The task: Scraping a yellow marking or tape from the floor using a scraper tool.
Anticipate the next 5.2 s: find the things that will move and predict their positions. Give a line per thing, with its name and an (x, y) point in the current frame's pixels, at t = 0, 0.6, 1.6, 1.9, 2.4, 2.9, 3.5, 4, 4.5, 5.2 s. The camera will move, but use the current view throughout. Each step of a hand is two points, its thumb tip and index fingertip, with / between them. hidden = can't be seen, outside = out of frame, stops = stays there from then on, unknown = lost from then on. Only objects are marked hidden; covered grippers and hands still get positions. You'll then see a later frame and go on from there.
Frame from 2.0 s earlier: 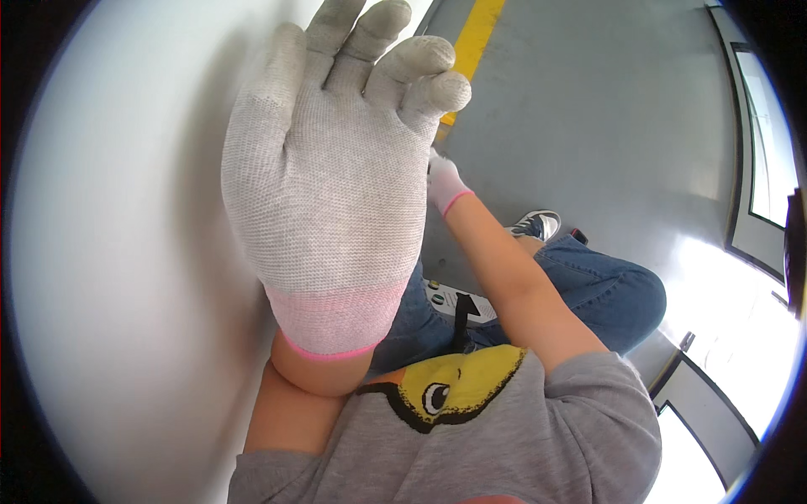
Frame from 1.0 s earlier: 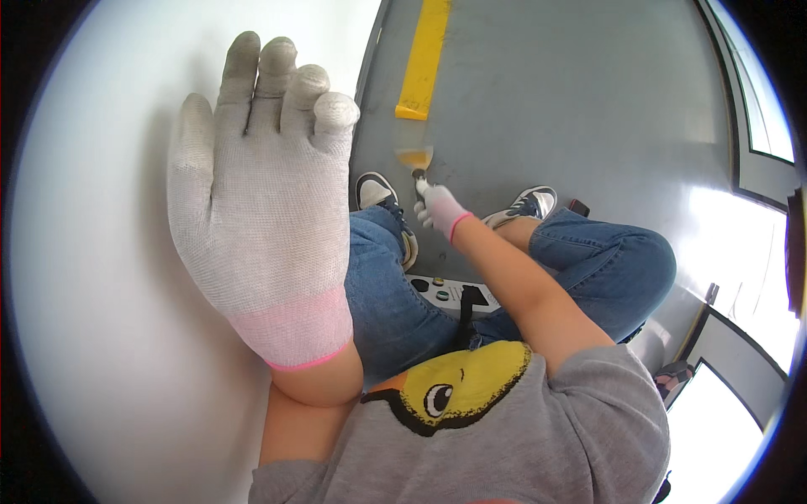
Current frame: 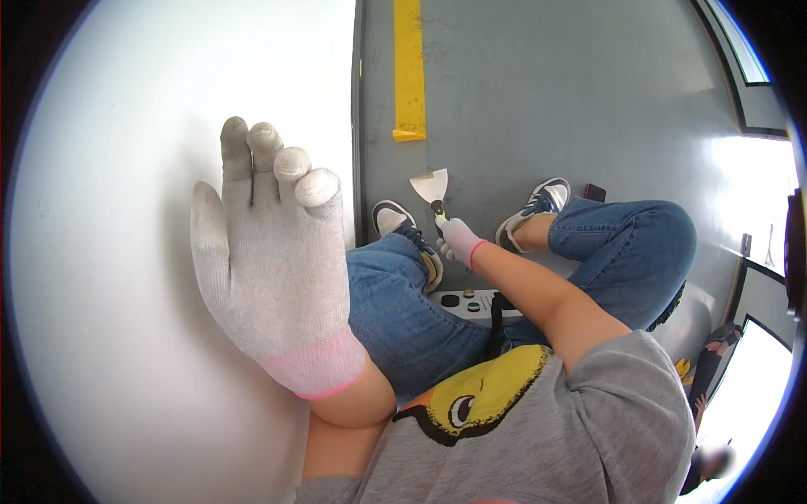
metal scraper with black and yellow handle: (435, 199) (423, 181) (432, 202) (413, 167) (417, 177) (420, 191) (403, 167) (433, 207) (404, 168) (400, 163)
yellow floor tape strip: (409, 69) (409, 69) (409, 69) (391, 63) (361, 74) (361, 74) (343, 85) (324, 94) (343, 70) (352, 69)
left hand: (198, 191)/(249, 117) (197, 193)/(246, 115) (178, 199)/(233, 113) (183, 207)/(233, 120) (168, 209)/(214, 123) (169, 206)/(215, 119) (155, 211)/(201, 123) (162, 212)/(205, 118) (168, 217)/(214, 126) (157, 217)/(203, 118)
right hand: (436, 214)/(440, 228) (427, 196)/(430, 211) (433, 216)/(436, 230) (409, 185)/(408, 202) (415, 195)/(417, 212) (421, 204)/(422, 219) (399, 177)/(398, 195) (436, 222)/(439, 237) (401, 183)/(399, 201) (392, 173)/(386, 193)

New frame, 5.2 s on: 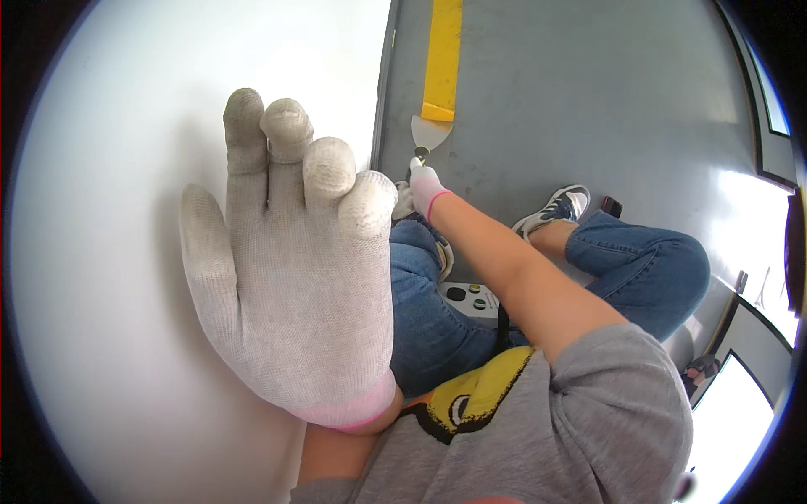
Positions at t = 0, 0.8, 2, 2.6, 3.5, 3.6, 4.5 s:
metal scraper with black and yellow handle: (425, 147) (446, 182) (435, 131) (457, 190) (427, 148) (420, 141) (433, 176)
yellow floor tape strip: (443, 60) (454, 57) (433, 85) (417, 99) (435, 71) stops
left hand: (186, 198)/(268, 85) (195, 199)/(275, 90) (180, 204)/(254, 101) (174, 195)/(244, 89) (176, 198)/(250, 84) (178, 199)/(250, 88) (189, 187)/(266, 82)
right hand: (415, 156)/(407, 175) (444, 199)/(444, 215) (432, 137)/(431, 151) (460, 205)/(460, 224) (424, 156)/(423, 176) (415, 152)/(414, 173) (431, 185)/(431, 204)

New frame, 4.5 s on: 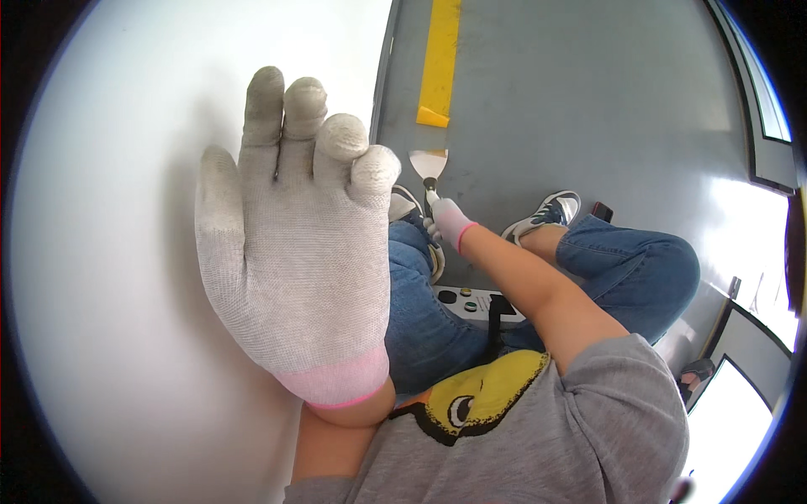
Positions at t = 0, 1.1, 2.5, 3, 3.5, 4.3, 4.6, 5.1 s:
metal scraper with black and yellow handle: (430, 178) (449, 192) (430, 182) (427, 147) (437, 187) (431, 183) (426, 140) (451, 173)
yellow floor tape strip: (440, 63) (440, 63) (440, 63) (444, 73) (436, 77) (436, 77) (431, 65) (435, 82)
left hand: (207, 159)/(292, 66) (207, 173)/(272, 82) (182, 168)/(264, 71) (192, 162)/(278, 71) (203, 160)/(283, 71) (202, 168)/(280, 73) (201, 162)/(276, 72) (206, 162)/(282, 72)
right hand: (428, 187)/(428, 206) (452, 209)/(452, 225) (426, 190)/(423, 209) (418, 152)/(414, 172) (433, 204)/(432, 217) (429, 198)/(430, 215) (424, 151)/(424, 166) (451, 188)/(453, 201)

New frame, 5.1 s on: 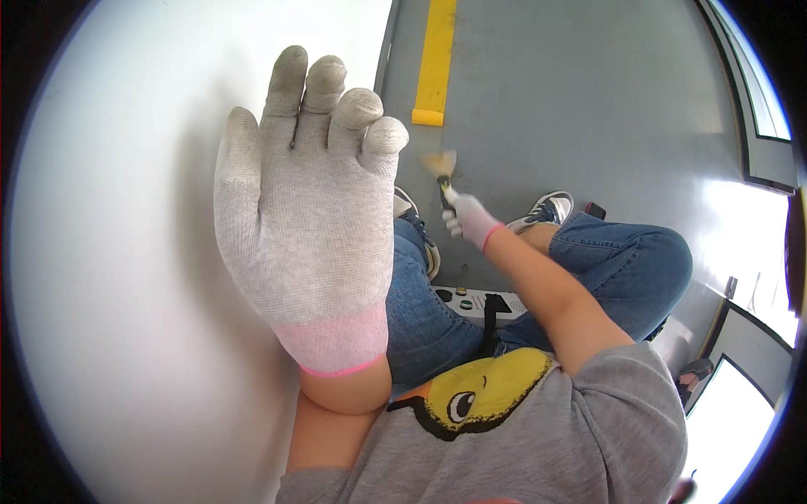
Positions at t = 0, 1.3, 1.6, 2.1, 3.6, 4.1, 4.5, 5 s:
metal scraper with black and yellow handle: (444, 175) (412, 142) (426, 179) (428, 151) (429, 155) (424, 177) (415, 146) (427, 180)
yellow floor tape strip: (435, 63) (431, 39) (419, 35) (428, 38) (439, 37) (439, 37) (440, 27) (421, 27)
left hand: (234, 123)/(311, 50) (218, 119)/(299, 39) (213, 123)/(291, 43) (211, 123)/(294, 42) (214, 123)/(297, 42) (215, 123)/(296, 42) (205, 128)/(285, 44) (208, 124)/(289, 41)
right hand: (443, 189)/(445, 202) (401, 151)/(401, 166) (424, 190)/(425, 207) (426, 164)/(427, 178) (430, 175)/(432, 190) (426, 193)/(426, 205) (407, 162)/(408, 171) (425, 201)/(424, 211)

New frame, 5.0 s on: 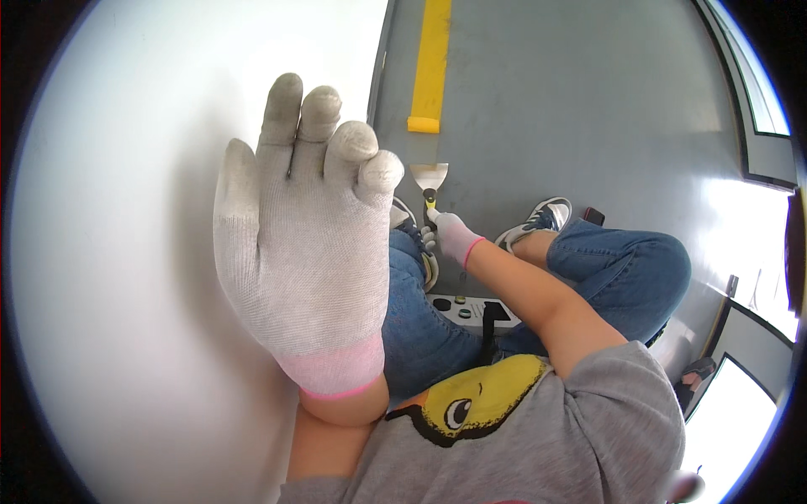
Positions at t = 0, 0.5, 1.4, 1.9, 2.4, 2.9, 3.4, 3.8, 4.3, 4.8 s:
metal scraper with black and yellow handle: (430, 189) (423, 152) (423, 152) (440, 162) (428, 189) (417, 144) (427, 167) (435, 162) (418, 156) (438, 185)
yellow floor tape strip: (431, 66) (428, 75) (440, 60) (445, 65) (445, 65) (442, 63) (430, 50) (430, 50) (427, 59) (444, 52)
left hand: (230, 154)/(307, 78) (222, 152)/(292, 77) (221, 155)/(296, 74) (227, 151)/(302, 77) (219, 155)/(303, 72) (210, 154)/(288, 71) (206, 153)/(290, 68) (207, 154)/(286, 69) (201, 154)/(282, 65) (203, 149)/(284, 65)
right hand: (428, 210)/(427, 220) (417, 165)/(416, 176) (424, 166)/(424, 178) (444, 180)/(444, 192) (426, 206)/(426, 216) (412, 154)/(408, 169) (430, 187)/(430, 198) (436, 179)/(438, 192) (414, 169)/(415, 182) (440, 198)/(440, 213)

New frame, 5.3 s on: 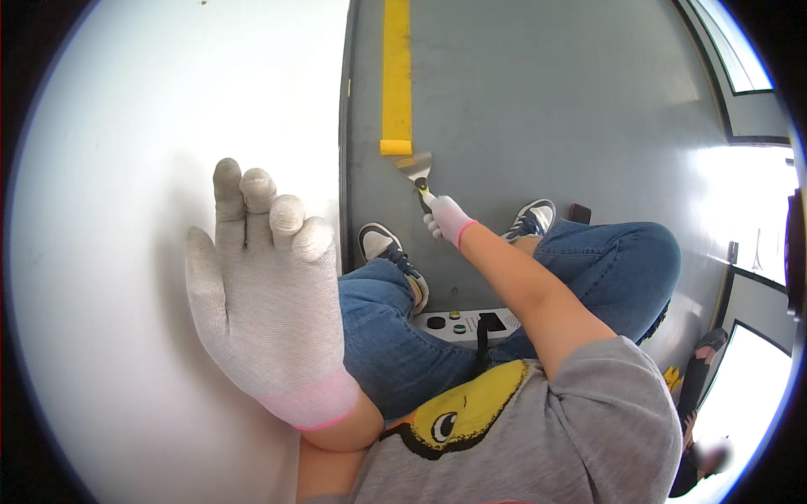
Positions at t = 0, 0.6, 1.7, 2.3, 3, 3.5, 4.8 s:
metal scraper with black and yellow handle: (420, 178) (399, 177) (392, 170) (408, 189) (403, 212) (380, 157) (405, 201)
yellow floor tape strip: (397, 77) (375, 96) (371, 84) (357, 78) (357, 78) (345, 89) (321, 81)
left hand: (189, 234)/(240, 155) (182, 232)/(232, 153) (178, 234)/(227, 151) (179, 232)/(228, 149) (170, 236)/(216, 152) (166, 236)/(208, 153) (164, 246)/(206, 160)
right hand: (424, 195)/(425, 208) (400, 190)/(402, 203) (392, 185)/(391, 201) (411, 208)/(412, 220) (403, 232)/(406, 246) (375, 162)/(375, 178) (408, 222)/(410, 235)

